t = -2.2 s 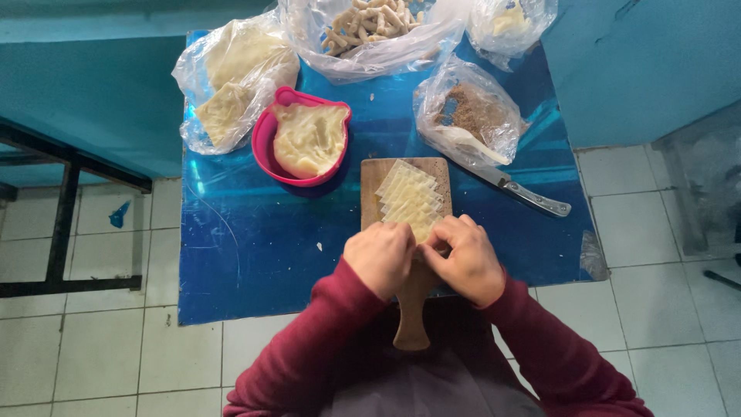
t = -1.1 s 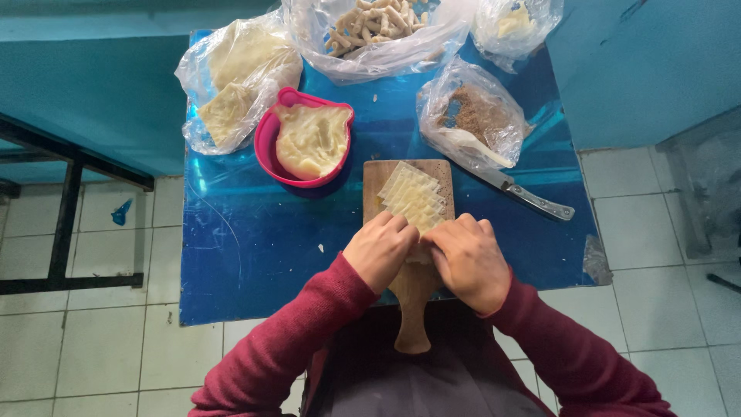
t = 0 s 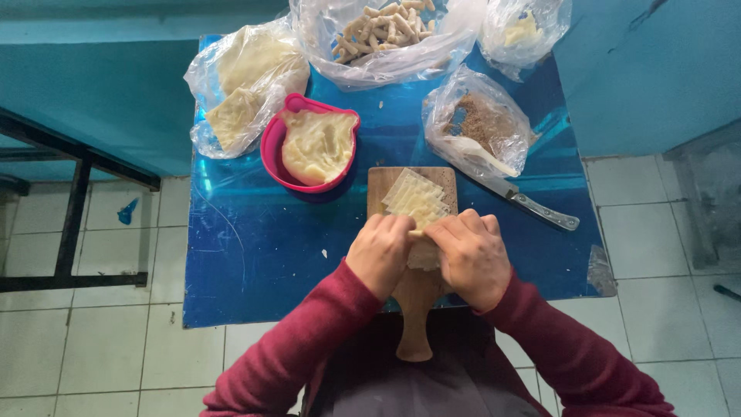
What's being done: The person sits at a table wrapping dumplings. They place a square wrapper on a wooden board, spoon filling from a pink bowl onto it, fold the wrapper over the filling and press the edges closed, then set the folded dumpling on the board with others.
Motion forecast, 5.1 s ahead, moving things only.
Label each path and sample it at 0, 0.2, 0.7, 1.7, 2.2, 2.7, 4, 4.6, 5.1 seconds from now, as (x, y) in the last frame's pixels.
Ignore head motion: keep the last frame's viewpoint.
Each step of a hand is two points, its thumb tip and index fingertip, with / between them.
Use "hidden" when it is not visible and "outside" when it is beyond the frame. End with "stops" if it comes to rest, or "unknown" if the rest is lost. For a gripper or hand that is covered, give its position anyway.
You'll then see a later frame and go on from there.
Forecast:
white plastic spoon: (482, 154) (482, 154) (482, 154) (484, 148) (513, 128) (507, 138) (506, 136) (490, 147) (490, 147)
left hand: (406, 244)/(410, 232) (410, 250)/(405, 229) (430, 229)/(426, 213) (406, 241)/(394, 231) (403, 240)/(389, 232) (405, 242)/(395, 237) (401, 249)/(392, 245) (408, 255)/(406, 247) (412, 260)/(404, 228)
right hand: (436, 242)/(426, 233) (425, 237)/(425, 228) (435, 229)/(425, 217) (497, 144)/(500, 143) (544, 129)/(542, 134) (535, 134)/(532, 138) (530, 177)/(527, 157) (444, 260)/(455, 254) (441, 264)/(448, 254)

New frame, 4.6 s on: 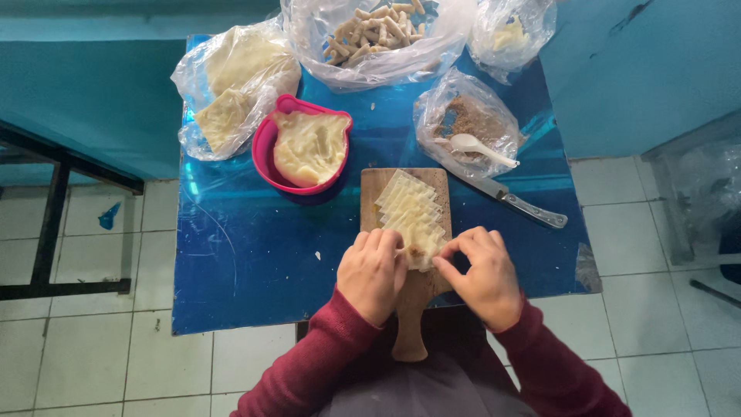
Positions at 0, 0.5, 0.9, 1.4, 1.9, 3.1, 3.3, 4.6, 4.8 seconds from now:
thin pastry wrapper: (419, 254) (416, 254) (425, 253) (421, 257) (420, 256) (421, 245) (420, 247) (411, 238) (415, 227)
left hand: (401, 256)/(398, 248) (404, 261)/(396, 230) (417, 255)/(413, 225) (408, 264)/(417, 251) (411, 275)/(410, 255) (402, 251)/(407, 244) (405, 254)/(407, 249) (403, 246)/(402, 233) (403, 249)/(398, 235)
right hand: (436, 261)/(446, 254) (433, 264)/(439, 254) (437, 263)/(451, 232) (428, 263)/(432, 234) (429, 255)/(431, 251) (432, 249)/(425, 241) (432, 258)/(424, 246) (429, 241)/(419, 232) (420, 236)/(423, 226)

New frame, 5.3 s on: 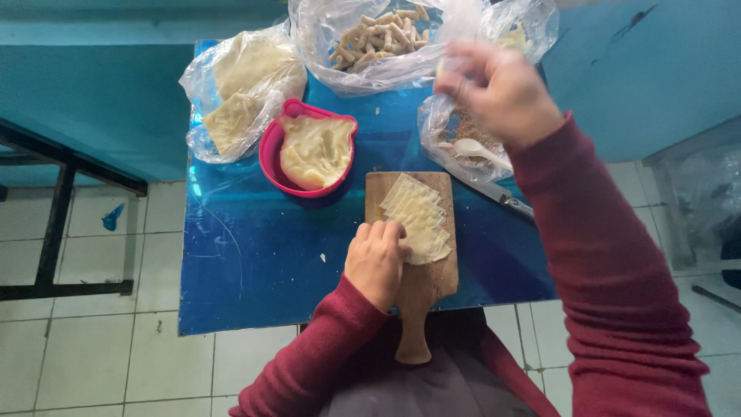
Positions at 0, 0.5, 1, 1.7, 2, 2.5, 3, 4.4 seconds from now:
white plastic spoon: (482, 152) (483, 153) (478, 138) (491, 136) (497, 140) (476, 190) (442, 244) (476, 147)
thin pastry wrapper: (446, 66) (386, 101) hidden hidden hidden hidden hidden hidden
left hand: (408, 249)/(402, 237) (401, 241)/(393, 233) (395, 90)/(398, 85) (393, 47)/(392, 37) (396, 189)/(386, 186) (394, 252)/(383, 245) (397, 252)/(387, 249) (414, 252)/(415, 243)
right hand: (442, 84)/(449, 75) (494, 169)/(505, 154) (481, 127)/(485, 131) (510, 120)/(509, 129) (519, 131)/(520, 139) (512, 183)/(502, 188) (472, 261)/(466, 249) (440, 246)/(447, 239)

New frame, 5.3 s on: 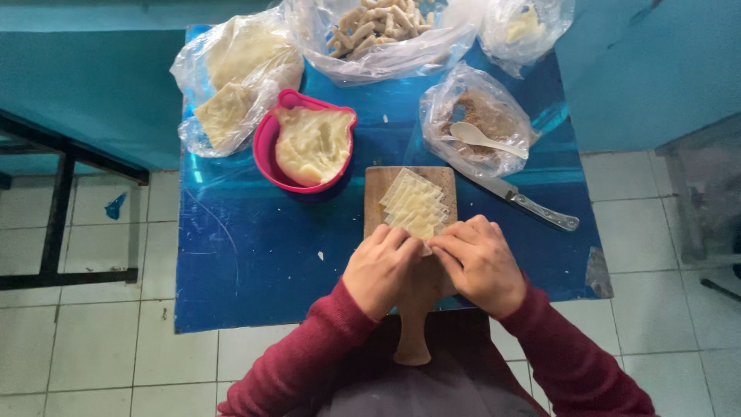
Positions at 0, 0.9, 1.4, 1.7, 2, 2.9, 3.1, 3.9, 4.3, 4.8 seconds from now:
thin pastry wrapper: (425, 247) (420, 240) (420, 232) (421, 230) (418, 226) (416, 240) (417, 234) (417, 223) (413, 55) (343, 92)
left hand: (415, 262)/(416, 250) (404, 250)/(409, 242) (404, 235)/(407, 231) (405, 236)/(406, 233) (403, 232)/(405, 227) (400, 245)/(404, 240) (400, 242)/(404, 238) (398, 236)/(391, 224) stops
right hand: (435, 252)/(431, 242) (433, 249)/(429, 239) (431, 231)/(429, 225) (431, 237)/(427, 231) (429, 229)/(426, 224) (430, 244)/(426, 239) (428, 238)/(426, 236) (423, 228)/(424, 222) (429, 69)/(445, 37) (492, 153)/(502, 145)

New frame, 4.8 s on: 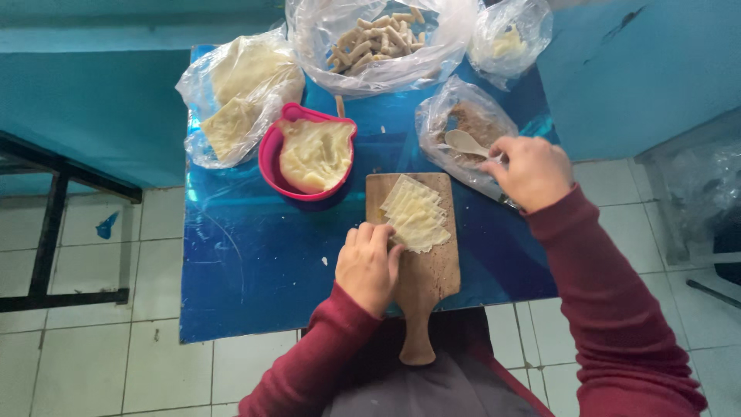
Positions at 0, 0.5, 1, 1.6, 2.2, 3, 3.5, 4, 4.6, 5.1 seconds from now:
white plastic spoon: (476, 148) (472, 146) (474, 135) (474, 135) (449, 209) (445, 234) (472, 143) (464, 139) stops
left hand: (402, 245)/(394, 231) (347, 125)/(331, 101) (375, 95)/(353, 90) (390, 195)/(376, 197) (403, 241)/(391, 233) (403, 236)/(402, 224) (408, 232)/(413, 214) (415, 236)/(416, 217) (415, 246)/(420, 237) (417, 249)/(414, 238)
right hand: (483, 161)/(493, 154) (485, 151)/(494, 151) (481, 141)/(486, 134) (490, 123)/(488, 129) (479, 206)/(473, 208) (484, 250)/(467, 237) (492, 174)/(502, 143) (437, 242)/(443, 231) (429, 237)/(434, 226) (430, 237)/(430, 233)

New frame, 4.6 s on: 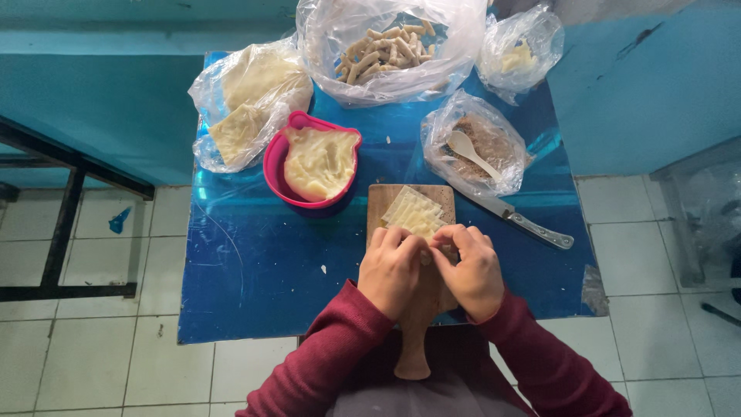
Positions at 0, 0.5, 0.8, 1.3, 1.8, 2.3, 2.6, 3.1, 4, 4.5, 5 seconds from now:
thin pastry wrapper: (425, 248) (425, 249) (423, 239) (419, 241) (416, 253) (419, 247) (419, 244) (421, 240) (427, 215) hidden hidden
left hand: (418, 256)/(423, 247) (419, 259)/(416, 248) (415, 244)/(413, 241) (409, 245)/(408, 243) (407, 252)/(405, 250) (405, 252)/(407, 246) (405, 250)/(408, 245) (405, 249)/(409, 243) (401, 239)/(387, 229) (410, 233)/(395, 225) (406, 231)/(398, 225)
right hand: (431, 248)/(437, 237) (432, 248)/(432, 244) (428, 245)/(434, 243) (429, 252)/(426, 243) (427, 256)/(430, 251) (430, 254)/(427, 249) (429, 247)/(425, 240) (430, 243)/(425, 237) (428, 218)/(432, 213) (440, 57)/(450, 44) (486, 154)/(492, 151)

